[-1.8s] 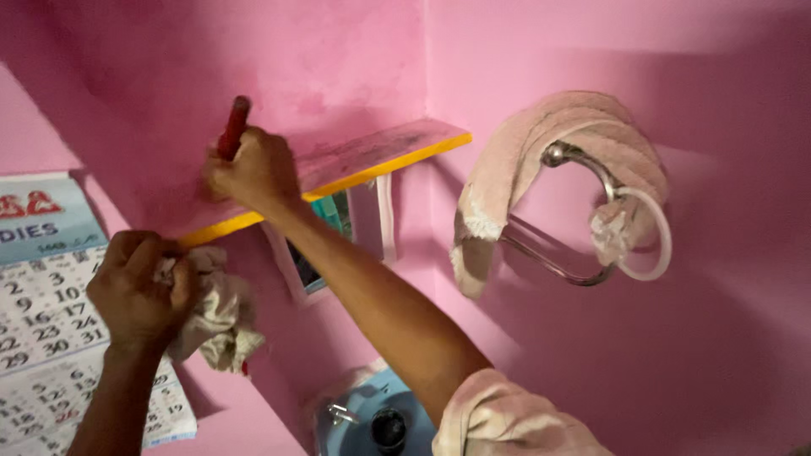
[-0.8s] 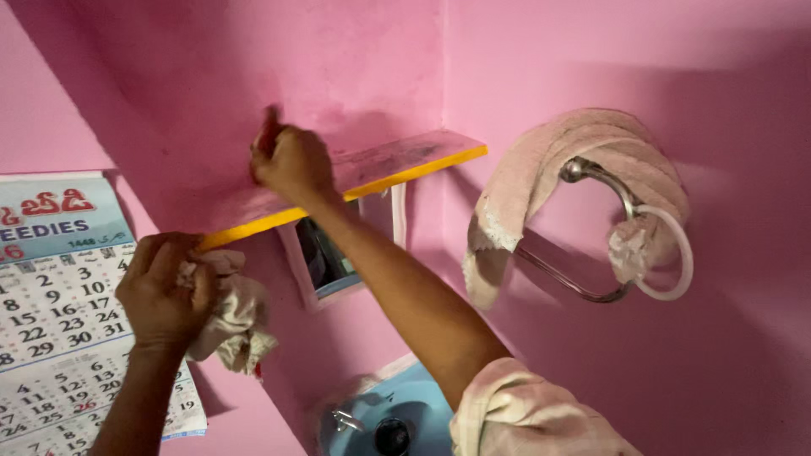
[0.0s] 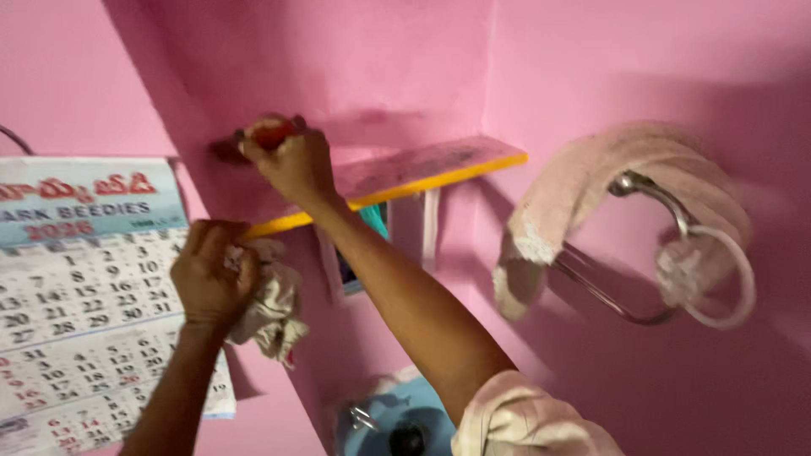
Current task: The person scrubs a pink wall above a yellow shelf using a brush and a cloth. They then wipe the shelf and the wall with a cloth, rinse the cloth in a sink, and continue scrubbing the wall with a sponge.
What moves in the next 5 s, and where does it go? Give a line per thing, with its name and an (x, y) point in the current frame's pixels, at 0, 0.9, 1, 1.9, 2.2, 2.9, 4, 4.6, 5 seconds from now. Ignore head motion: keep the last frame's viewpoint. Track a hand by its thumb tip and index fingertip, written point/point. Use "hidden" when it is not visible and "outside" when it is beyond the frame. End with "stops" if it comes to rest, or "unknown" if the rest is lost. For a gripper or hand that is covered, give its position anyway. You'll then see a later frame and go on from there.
red-handled paintbrush: (257, 138) (235, 96) (242, 145) (250, 44) outside outside outside outside outside
crumpled off-white cloth: (270, 301) (274, 304) (272, 303) (276, 283) (261, 263) (263, 259) (220, 171) (222, 181) (222, 179)
left hand: (243, 245)/(243, 228) (245, 241)/(243, 228) (243, 240)/(242, 229) (247, 199)/(251, 194) (234, 170)/(241, 170) (252, 171)/(250, 169) (176, 46)/(188, 13) (177, 49)/(195, 46) (179, 42)/(192, 51)
right hand: (249, 147)/(260, 136) (244, 125)/(230, 112) (249, 148)/(232, 136) (240, 45)/(236, 29) outside (250, 5)/outside outside outside outside

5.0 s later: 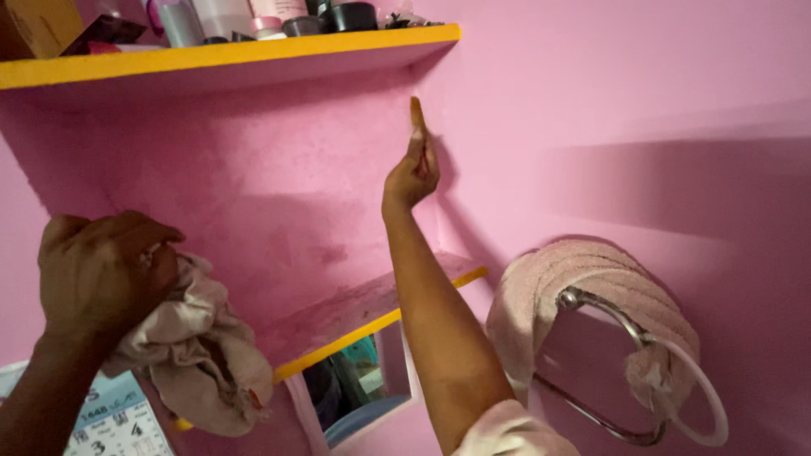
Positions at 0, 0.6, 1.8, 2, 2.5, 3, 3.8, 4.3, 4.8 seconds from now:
red-handled paintbrush: (419, 137) (303, 187) (265, 278) (304, 266) (311, 239) (275, 272) (260, 300) (301, 286) (339, 253)
crumpled off-white cloth: (196, 348) (206, 327) (243, 407) (234, 421) outside (234, 441) (234, 444) (240, 437) (247, 436)
left hand: (157, 239)/(169, 242) (176, 235)/(176, 234) (224, 399)/(234, 359) (213, 421)/(224, 393) (223, 399)/(229, 365) (224, 365)/(235, 361) (239, 353)/(216, 377) (239, 354)/(230, 369) (237, 357)/(235, 363)
right hand: (363, 131)/(358, 131) (333, 191)/(329, 191) (261, 273)/(263, 281) (297, 265)/(304, 264) (299, 239)/(304, 252) (267, 272)/(271, 289) (257, 297)/(276, 303) (288, 291)/(298, 291) (327, 255)/(337, 262)

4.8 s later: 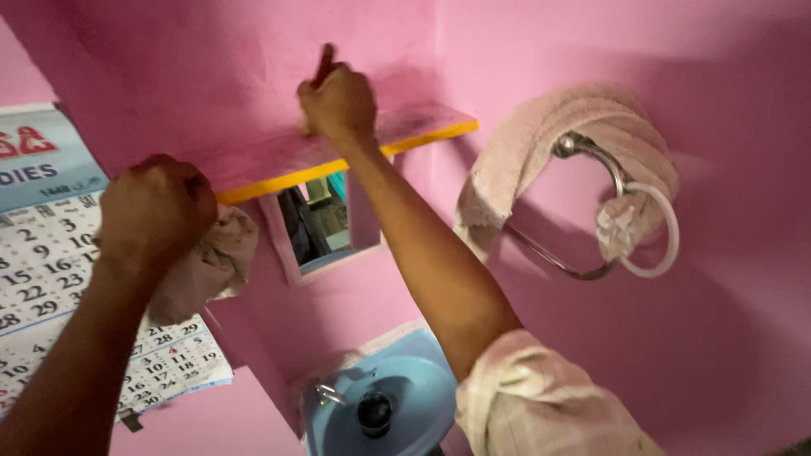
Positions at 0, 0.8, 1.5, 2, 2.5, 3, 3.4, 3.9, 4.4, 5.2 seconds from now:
red-handled paintbrush: (318, 84) (337, 73) (297, 101) (357, 81) (365, 80) (313, 87) (344, 74) (306, 123) (373, 116) (393, 99)
crumpled off-white cloth: (212, 263) (220, 261) (220, 263) (221, 259) (232, 256) (248, 243) (251, 242) (258, 248) stops
left hand: (196, 182)/(193, 189) (192, 178)/(192, 189) (194, 179)/(192, 188) (196, 173)/(204, 173) (230, 179)/(238, 168) (234, 164)/(245, 153) (245, 167)/(253, 153) (258, 171)/(259, 162) (256, 173)/(254, 170) (268, 174)/(266, 159)
right hand: (304, 83)/(315, 95) (319, 82)/(332, 85) (270, 104)/(286, 113) (349, 78)/(364, 79) (350, 66)/(354, 84) (313, 77)/(325, 80) (335, 76)/(347, 80) (298, 135)/(308, 127) (361, 112)/(368, 112) (382, 87)/(391, 94)

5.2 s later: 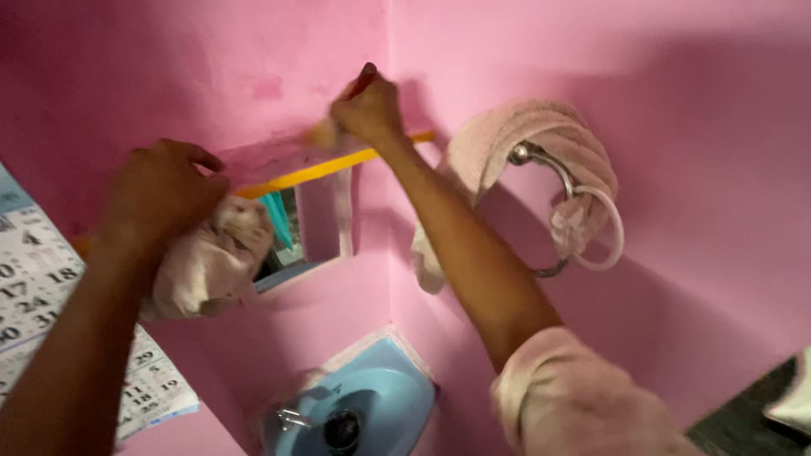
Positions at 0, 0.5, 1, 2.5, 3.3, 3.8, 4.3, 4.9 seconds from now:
red-handled paintbrush: (347, 101) (360, 85) (393, 71) (387, 103) (378, 71) (348, 72) (284, 76) (141, 130)
crumpled off-white cloth: (213, 258) (235, 255) (247, 248) (276, 256) (238, 256) (207, 262) (175, 287) (158, 303)
left hand: (220, 179)/(216, 164) (238, 180)/(236, 170) (245, 178)/(240, 153) (294, 189)/(278, 167) (228, 167)/(244, 153) (174, 185)/(180, 175) (137, 220)/(140, 214) (107, 237)/(74, 199)
right hand: (336, 89)/(345, 96) (354, 67)/(361, 80) (373, 65)/(379, 76) (389, 109)/(384, 111) (386, 55)/(391, 76) (338, 71)/(347, 71) (286, 72)/(290, 82) (120, 136)/(141, 139)

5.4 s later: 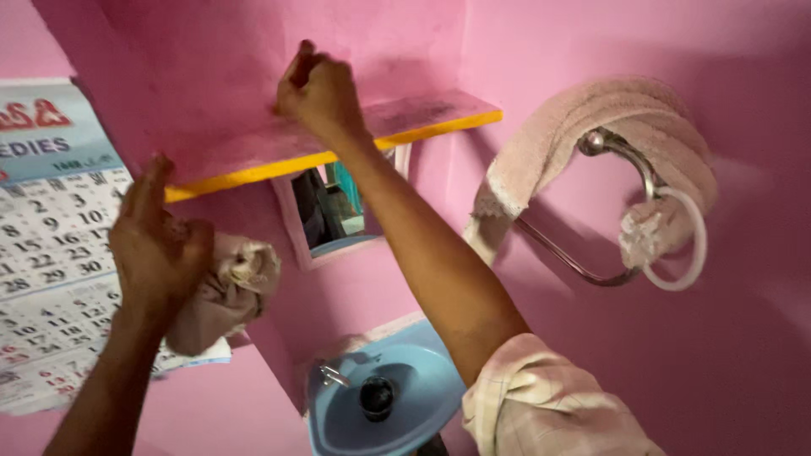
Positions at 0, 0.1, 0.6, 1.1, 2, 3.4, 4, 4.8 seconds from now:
red-handled paintbrush: (295, 81) (265, 118) (412, 68) (332, 99) (297, 120) (227, 113) (406, 88) (343, 103)
crumpled off-white cloth: (228, 289) (234, 285) (281, 246) (292, 236) (281, 236) (236, 284) (235, 280) (250, 269)
left hand: (191, 221)/(162, 163) (195, 218)/(166, 158) (260, 170)/(263, 133) (289, 150)/(276, 123) (257, 159)/(247, 121) (201, 217)/(142, 141) (206, 197)/(183, 141) (233, 189)/(212, 142)
right hand: (290, 61)/(293, 97) (241, 127)/(255, 118) (422, 69)/(425, 63) (329, 106)/(336, 94) (302, 131)/(309, 124) (216, 102)/(218, 107) (398, 82)/(401, 84) (332, 108)/(334, 104)

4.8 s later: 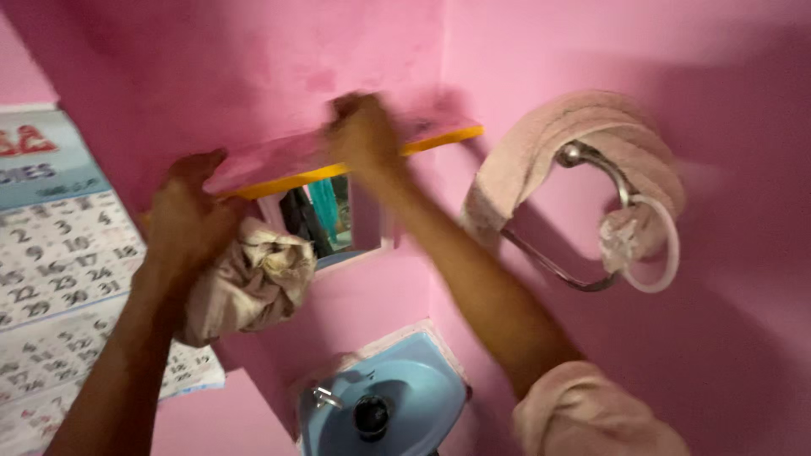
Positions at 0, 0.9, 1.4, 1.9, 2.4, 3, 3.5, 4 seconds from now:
red-handled paintbrush: (342, 119) (428, 72) (421, 86) (400, 85) (434, 92) (452, 71) (446, 76) (417, 77)
crumpled off-white cloth: (251, 279) (271, 234) (275, 236) (279, 237) (285, 237) (279, 233) stops
left hand: (236, 201)/(216, 156) (269, 154)/(271, 116) (276, 157)/(286, 147) (267, 159)/(283, 150) (269, 158)/(283, 146) (272, 160)/(288, 150) (271, 155)/(287, 146) (256, 151)/(258, 124)
right hand: (332, 123)/(334, 120) (418, 73)/(424, 76) (414, 63)/(417, 76) (390, 77)/(404, 81) (435, 70)/(436, 82) (450, 79)/(462, 77) (443, 72)/(447, 82) (414, 74)/(419, 77)

